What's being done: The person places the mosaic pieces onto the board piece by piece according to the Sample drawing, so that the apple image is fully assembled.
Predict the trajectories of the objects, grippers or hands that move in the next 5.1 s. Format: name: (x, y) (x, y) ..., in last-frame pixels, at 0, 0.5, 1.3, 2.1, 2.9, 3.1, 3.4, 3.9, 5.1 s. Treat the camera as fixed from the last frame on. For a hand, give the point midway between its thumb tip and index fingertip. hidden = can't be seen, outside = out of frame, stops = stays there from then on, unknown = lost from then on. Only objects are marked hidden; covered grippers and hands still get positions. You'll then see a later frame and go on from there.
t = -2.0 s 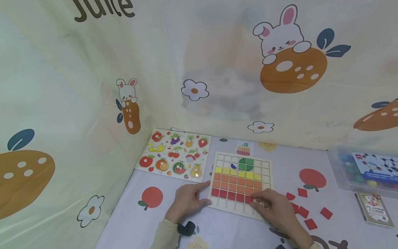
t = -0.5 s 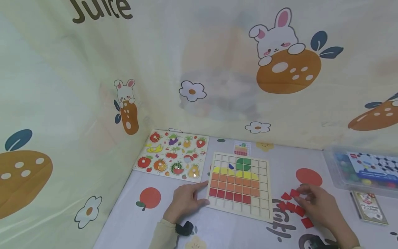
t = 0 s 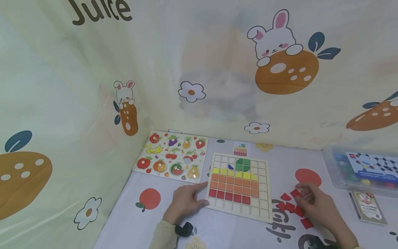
red square mosaic tile: (295, 194) (283, 193) (256, 202) stops
red rounded mosaic tile: (285, 197) (285, 197) (285, 197) hidden (283, 197) (282, 197) (282, 197) (281, 194) (214, 201)
right hand: (299, 191) (285, 191) (261, 199) (278, 194) (290, 195) (288, 193) (286, 195) (285, 190) (220, 199)

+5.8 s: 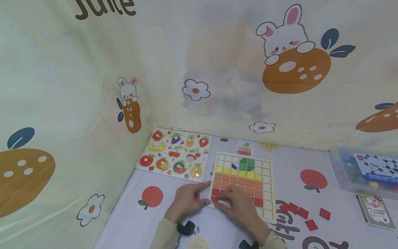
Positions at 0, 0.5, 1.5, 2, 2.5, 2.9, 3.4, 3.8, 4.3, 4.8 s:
red square mosaic tile: (294, 208) (294, 208) (293, 206) (281, 195) (248, 197) (224, 201) stops
right hand: (222, 199) (244, 192) (295, 201) (280, 190) (251, 194) (230, 201) (229, 201) (239, 200) (299, 210) (301, 209)

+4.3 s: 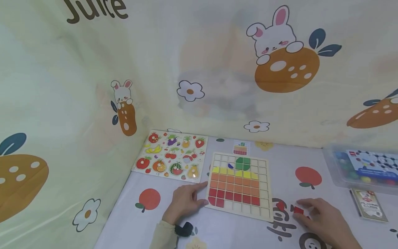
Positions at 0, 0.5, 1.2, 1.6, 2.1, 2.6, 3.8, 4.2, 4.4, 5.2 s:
red square mosaic tile: (298, 210) (296, 210) (242, 203) (231, 203) stops
red square mosaic tile: (307, 221) (307, 221) (307, 221) (307, 221) (307, 221) (307, 221) (298, 209) (262, 205) (250, 204) (239, 205)
right hand: (295, 207) (297, 206) (246, 200) (237, 201) (237, 202) (251, 199) (294, 202) (265, 202) (255, 202) (244, 203)

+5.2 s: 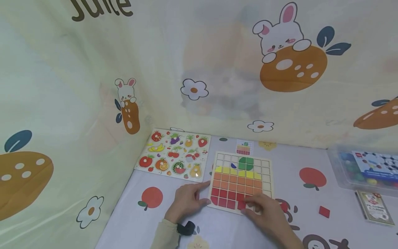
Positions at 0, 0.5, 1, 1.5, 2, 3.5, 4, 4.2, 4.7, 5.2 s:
red square mosaic tile: (325, 212) (325, 212) (324, 210) (325, 211) (298, 204) (249, 208) stops
red rounded mosaic tile: (284, 206) (284, 206) (284, 206) (284, 206) (284, 206) hidden (285, 206) (284, 206) (286, 207) (275, 205)
right hand: (247, 203) (248, 203) (312, 203) (327, 212) (299, 198) (259, 206) (286, 202) (285, 203) (288, 203) (277, 202)

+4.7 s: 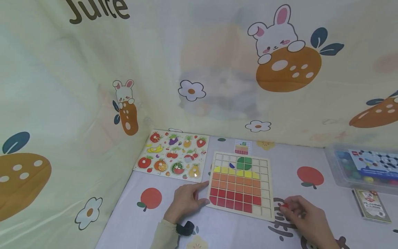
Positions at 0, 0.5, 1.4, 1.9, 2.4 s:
red rounded mosaic tile: (284, 206) (273, 204) (257, 208) (256, 210) hidden
right hand: (286, 202) (275, 201) (261, 205) (261, 205) unknown

